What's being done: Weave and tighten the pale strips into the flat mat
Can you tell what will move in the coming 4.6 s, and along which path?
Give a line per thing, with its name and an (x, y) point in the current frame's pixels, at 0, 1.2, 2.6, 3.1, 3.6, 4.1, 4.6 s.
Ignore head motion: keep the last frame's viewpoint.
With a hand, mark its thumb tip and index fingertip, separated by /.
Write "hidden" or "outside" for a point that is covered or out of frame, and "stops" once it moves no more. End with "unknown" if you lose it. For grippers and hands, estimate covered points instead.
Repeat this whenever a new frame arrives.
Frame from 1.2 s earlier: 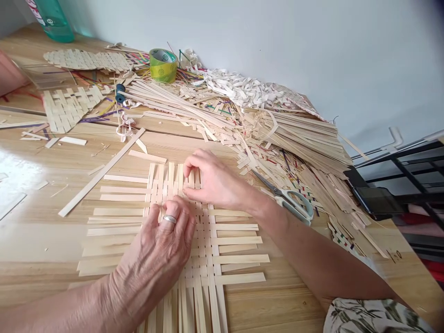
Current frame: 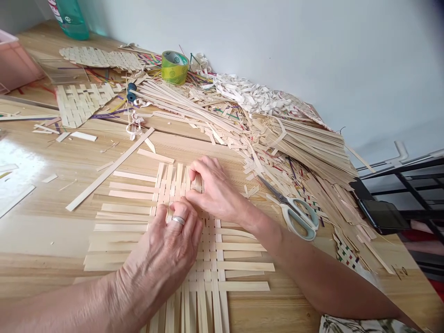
left hand: (183, 233)/(194, 210) (182, 232)/(189, 215) (179, 232)/(191, 208) (181, 234)/(193, 206) (184, 234)/(193, 206) (177, 220)/(190, 205) (166, 191)/(165, 182)
right hand: (193, 190)/(194, 183) (187, 174)/(190, 169) (184, 174)/(184, 172) (188, 173)/(190, 166) (186, 174)/(190, 167) (187, 179)/(187, 179) (183, 204)/(187, 184)

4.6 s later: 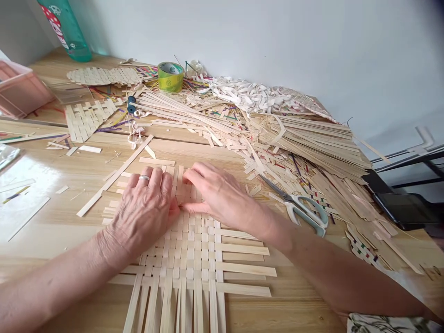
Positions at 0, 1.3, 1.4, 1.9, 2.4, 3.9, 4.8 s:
woven mat of pale strips: (182, 239) (185, 238) (185, 238) (183, 231) (179, 222) (180, 227) (176, 226)
left hand: (167, 195)/(166, 187) (168, 195)/(168, 191) (168, 195)/(168, 190) (168, 192)/(167, 187) (168, 189)/(165, 183) (192, 192)/(197, 190) (191, 190)/(197, 191)
right hand: (184, 208)/(188, 187) (185, 206)/(188, 193) (185, 206)/(188, 194) (184, 206)/(186, 183) (207, 203)/(221, 188) (223, 190)/(230, 201) (218, 193)/(225, 202)

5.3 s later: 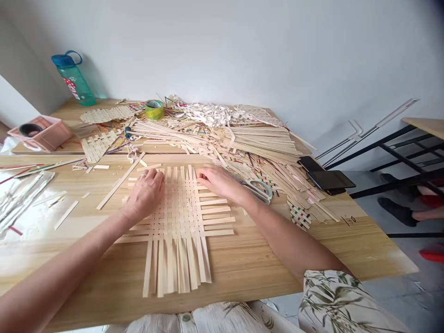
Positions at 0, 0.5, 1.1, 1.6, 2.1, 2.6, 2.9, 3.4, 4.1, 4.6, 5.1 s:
left hand: (158, 183)/(162, 184) (162, 189)/(166, 183) (164, 187)/(167, 187) (156, 185)/(156, 183) (153, 183)/(153, 182) (156, 181)/(153, 187) (154, 184)/(150, 190) (152, 188)/(147, 197) (155, 187)/(159, 186) (161, 191)/(165, 189) (161, 191)/(168, 190)
right hand: (199, 179)/(202, 183) (174, 196)/(177, 179) (173, 196)/(176, 180) (173, 195)/(174, 181) (173, 195)/(173, 182) (172, 196)/(173, 182) (172, 196)/(173, 182) (172, 200)/(171, 184) (170, 200)/(171, 184) (168, 200)/(178, 183) (169, 200)/(178, 187)

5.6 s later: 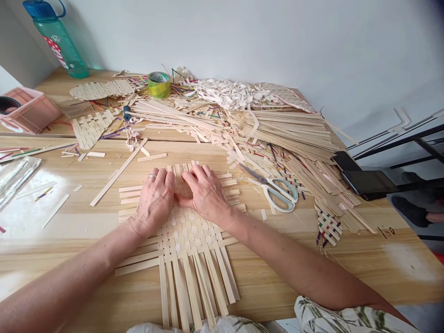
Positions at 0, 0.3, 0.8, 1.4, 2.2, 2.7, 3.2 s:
left hand: (165, 188)/(173, 189) (165, 188)/(173, 189) (165, 186)/(173, 190) (150, 180)/(150, 184) (149, 182)/(148, 182) (154, 182)/(156, 187) (157, 183)/(159, 186)
right hand: (174, 194)/(184, 181) (174, 194)/(183, 180) (173, 193)/(183, 182) (186, 187)/(181, 189) (184, 188)/(175, 188) stops

